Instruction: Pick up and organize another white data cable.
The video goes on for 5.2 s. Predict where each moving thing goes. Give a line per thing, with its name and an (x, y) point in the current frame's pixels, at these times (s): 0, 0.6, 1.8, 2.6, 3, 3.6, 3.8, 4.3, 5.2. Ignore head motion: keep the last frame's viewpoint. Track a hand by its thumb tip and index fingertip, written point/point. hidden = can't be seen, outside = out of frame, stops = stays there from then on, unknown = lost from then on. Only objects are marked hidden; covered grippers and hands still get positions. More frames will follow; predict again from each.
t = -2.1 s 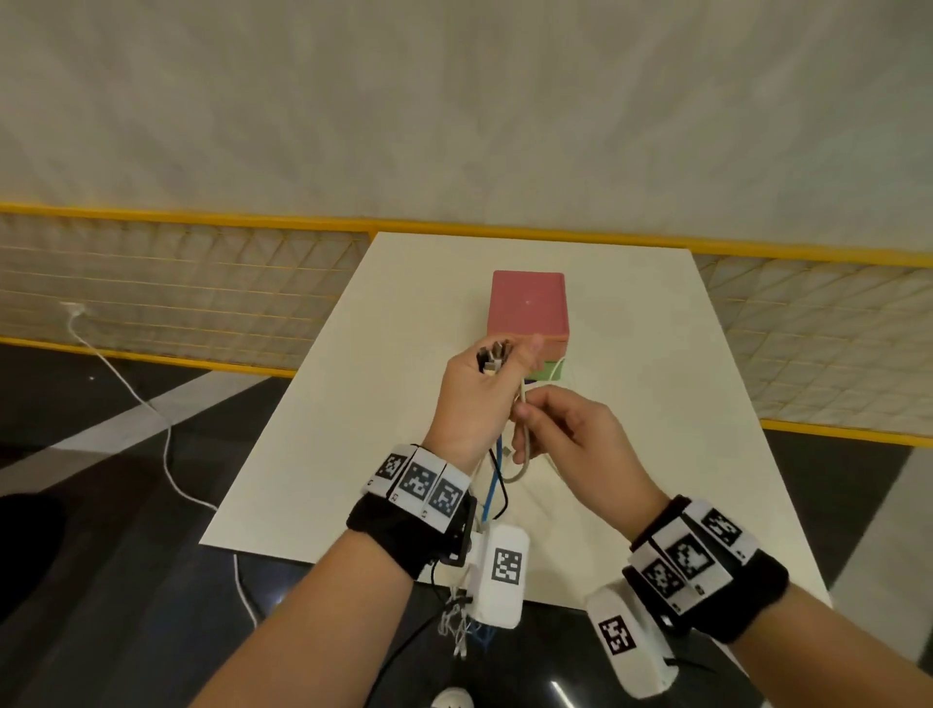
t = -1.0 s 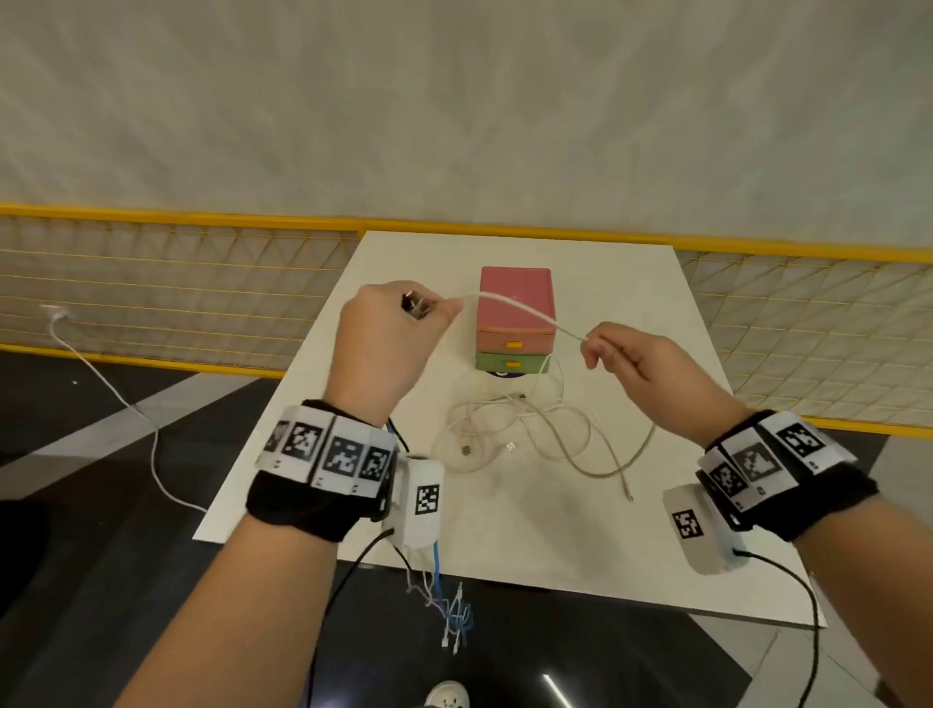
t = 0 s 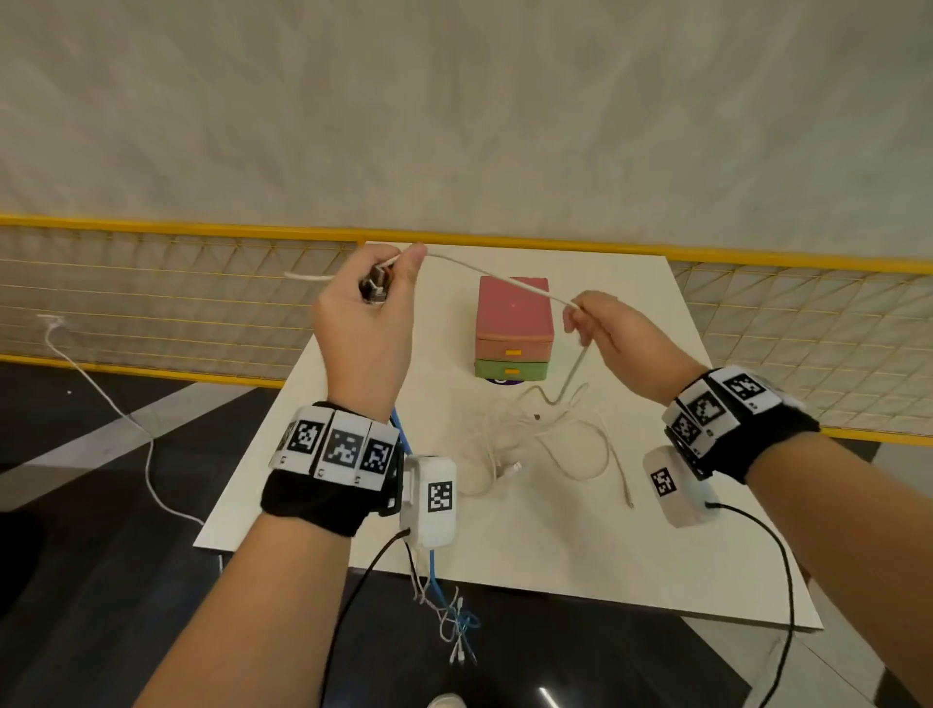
bundle of white, blue and black data cables: (399, 428) (389, 441) (420, 492) (446, 414) (406, 448) (387, 474) (386, 469) (434, 453) (387, 401)
white data cable: (542, 293) (544, 237) (591, 527) (525, 574) (537, 574) hidden hidden hidden hidden
white data cable: hidden hidden hidden (528, 417) (528, 417) (511, 418) (506, 412) (461, 388) (513, 298)
left hand: (418, 245)/(416, 265) (385, 264)/(387, 281) (526, 420)/(533, 373) (395, 240)/(399, 251) (420, 303)/(434, 310) (410, 358)/(408, 346) (392, 349)/(398, 350) (442, 307)/(446, 318) (377, 242)/(375, 277)
right hand: (576, 312)/(570, 333) (581, 247)/(558, 241) (523, 458)/(520, 359) (468, 459)/(466, 468) (522, 538)/(481, 492) (472, 488)/(463, 481) (461, 464)/(456, 460) (470, 408)/(461, 421) (544, 315)/(546, 341)

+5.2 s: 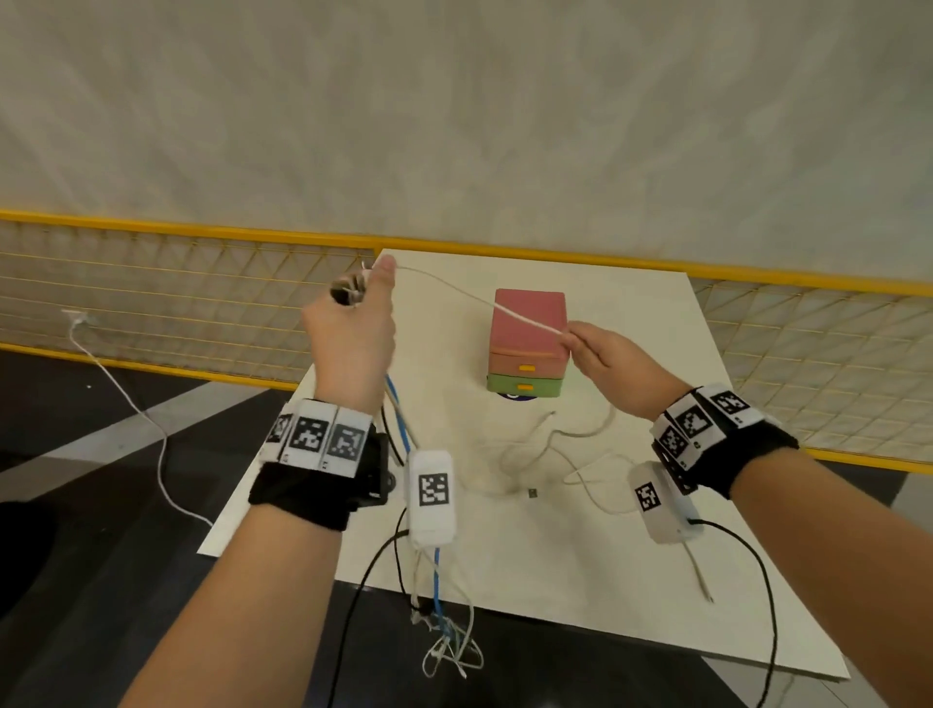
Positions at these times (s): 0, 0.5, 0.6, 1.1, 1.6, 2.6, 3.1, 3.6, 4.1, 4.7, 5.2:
bundle of white, blue and black data cables: (398, 420) (433, 588) (434, 590) (437, 592) (425, 575) (434, 540) (459, 499) (415, 475) (420, 486) (460, 462) (433, 463)
white data cable: (532, 321) (520, 361) (536, 311) (516, 314) (520, 254) (547, 482) hidden hidden hidden hidden hidden
white data cable: (598, 489) (598, 489) (598, 489) (598, 489) (598, 489) (598, 489) (598, 489) (598, 489) (561, 435) (515, 403) (501, 391)
left hand: (394, 258)/(390, 293) (553, 331)/(538, 288) (520, 324)/(475, 262) (534, 318)/(520, 311) (401, 265)/(411, 289) (550, 457)/(551, 465) (485, 327)/(479, 333) (461, 338)/(456, 339) (472, 370)/(469, 375) (511, 335)/(514, 346) (534, 366)/(520, 369)
right hand: (562, 335)/(564, 362) (538, 319)/(524, 325) (563, 304)/(555, 318) (529, 312)/(524, 327) (596, 281)/(573, 296) (553, 438)/(517, 430) (455, 434)/(446, 445) (531, 501)/(498, 497) (513, 487)/(499, 482) (517, 364)/(521, 328) (526, 405)/(524, 433)

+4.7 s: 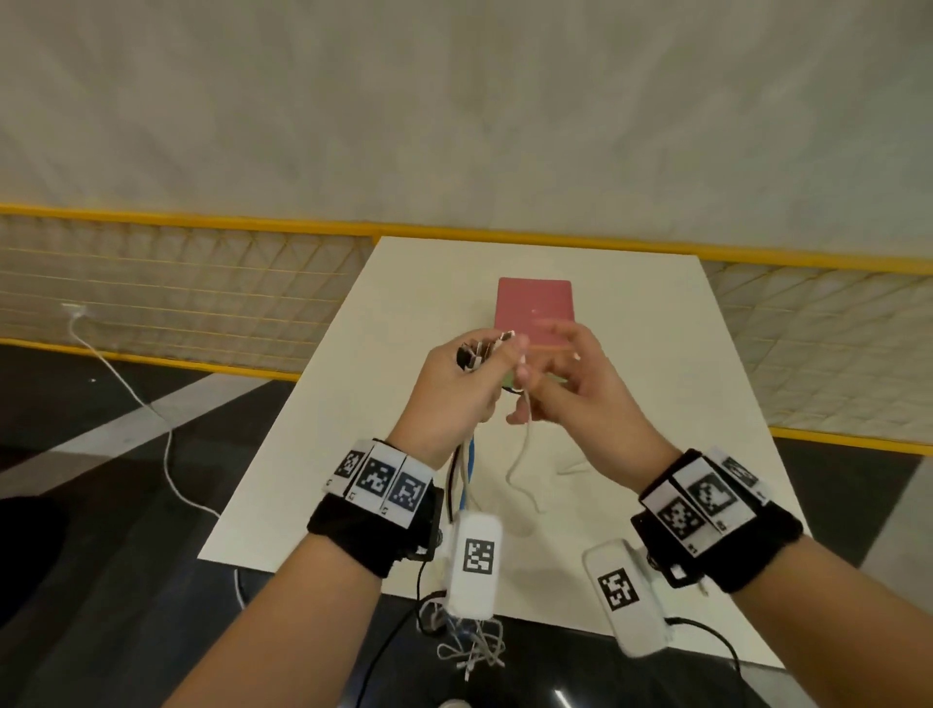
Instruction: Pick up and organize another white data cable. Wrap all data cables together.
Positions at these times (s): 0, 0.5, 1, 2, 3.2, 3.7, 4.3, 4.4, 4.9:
bundle of white, blue and black data cables: (462, 474) (432, 479) (433, 658) (379, 503) (521, 441) (544, 425) (552, 412) (619, 530) (545, 391)
white data cable: (520, 453) (502, 458) (610, 587) (580, 674) hidden hidden hidden hidden hidden
left hand: (515, 337)/(519, 348) (541, 373)/(525, 375) (558, 396)/(549, 374) (427, 305)/(416, 339) (416, 342)/(344, 287) (485, 332)/(498, 333) (475, 333)/(485, 326) (569, 375)/(586, 362) (531, 337)/(528, 337)
right hand: (521, 369)/(526, 329) (532, 411)/(531, 441) (548, 380)/(524, 404) (533, 483)/(507, 496) (533, 456)/(551, 488) (539, 433)/(556, 464) (557, 416)/(571, 452) (540, 420)/(552, 453) (551, 400)/(562, 422)

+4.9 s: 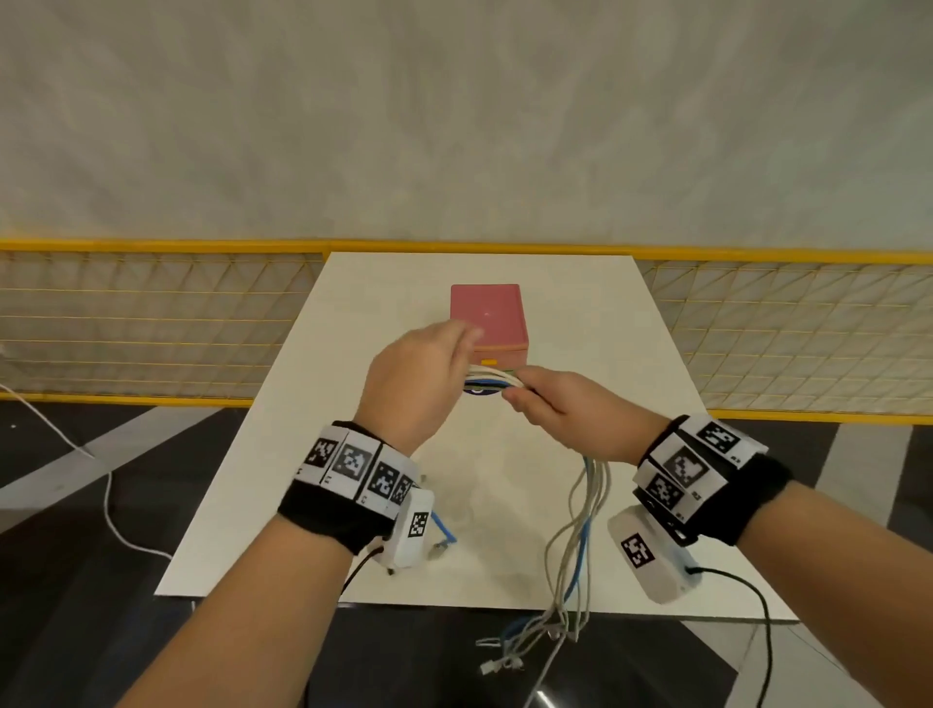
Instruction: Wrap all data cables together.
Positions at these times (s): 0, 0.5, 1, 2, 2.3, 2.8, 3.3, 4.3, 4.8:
bundle of white, blue and black data cables: (499, 381) (503, 349) (484, 279) (518, 381) (517, 359) (537, 391) (575, 349) (571, 415) (575, 432)
left hand: (481, 331)/(480, 333) (441, 259)/(410, 327) (377, 238)/(392, 309) (473, 323)/(473, 355) (527, 359)/(522, 356) (493, 368)/(484, 361) (471, 375)/(460, 384) (540, 361)/(532, 332) (574, 337)/(561, 338)
right hand: (504, 388)/(516, 408) (533, 413)/(536, 425) (571, 370)/(565, 386) (513, 398)/(511, 296) (518, 364)/(503, 349) (552, 401)/(557, 301) (599, 353)/(577, 350) (547, 368)/(547, 380) (517, 371)/(512, 353)

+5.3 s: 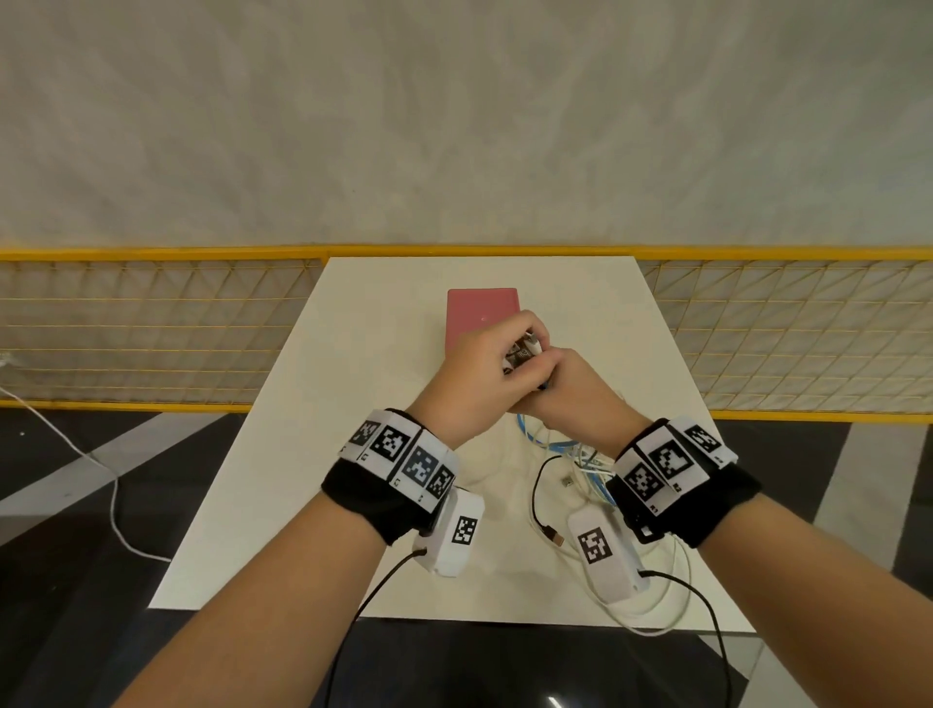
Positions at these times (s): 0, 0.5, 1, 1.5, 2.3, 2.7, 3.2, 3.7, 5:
bundle of white, blue and black data cables: (569, 450) (585, 471) (567, 351) (507, 370) (499, 396) (510, 389) (508, 356) (502, 380) (460, 370)
left hand: (553, 353)/(545, 356) (576, 456)/(578, 353) (482, 293)/(478, 327) (540, 331)/(525, 366) (461, 307)/(475, 283) (528, 414)/(505, 404) (526, 353)/(478, 382) (541, 337)/(524, 382) (485, 292)/(478, 330)
right hand: (502, 397)/(504, 387) (509, 407)/(510, 422) (565, 356)/(574, 381) (507, 372)/(505, 389) (519, 402)/(522, 411) (502, 388)/(489, 385) (528, 366)/(523, 378) (501, 385)/(485, 377) (549, 378)/(532, 379)

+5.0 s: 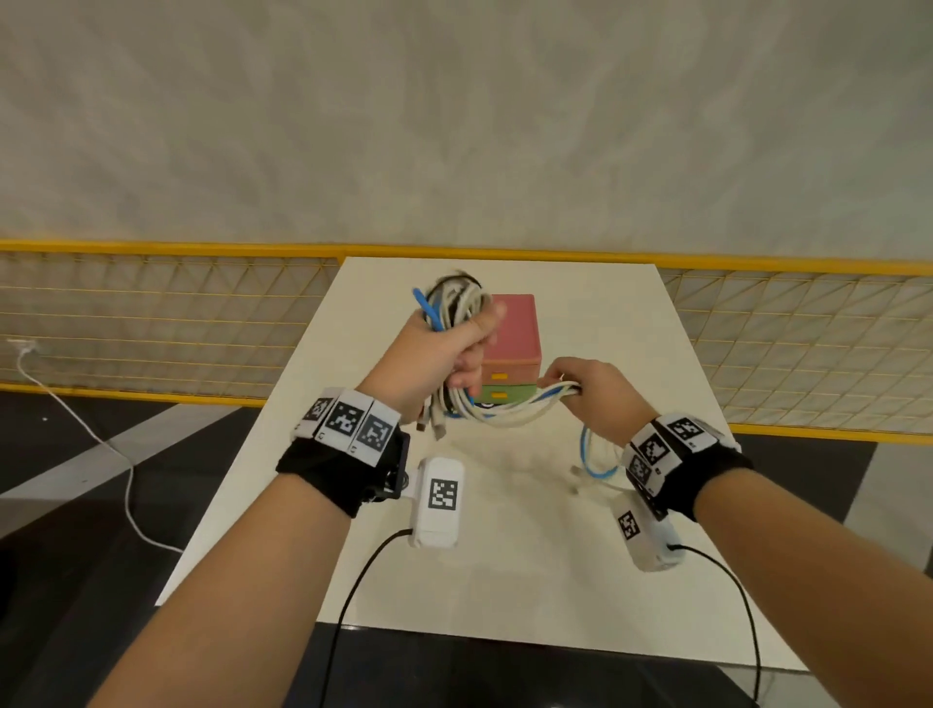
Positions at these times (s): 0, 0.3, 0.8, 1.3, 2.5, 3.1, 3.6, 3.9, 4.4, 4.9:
bundle of white, blue and black data cables: (474, 382) (508, 402) (467, 374) (501, 404) (523, 419) (496, 401) (504, 387) (491, 377) (466, 371) (489, 391)
left hand: (503, 305)/(495, 343) (560, 401)/(502, 405) (497, 336)/(477, 387) (551, 348)/(527, 362) (583, 442)/(539, 430) (533, 394)/(520, 403) (557, 380)/(521, 353) (523, 372)/(511, 366) (500, 344)/(491, 345) (520, 373)/(509, 374)
right hand: (565, 392)/(548, 392) (554, 368)/(533, 344) (543, 380)/(549, 389) (515, 415)/(500, 393) (530, 401)/(532, 354) (546, 393)/(541, 396) (536, 372)/(498, 365) (527, 384)/(491, 351) (544, 409)/(528, 421) (533, 410)/(506, 396)

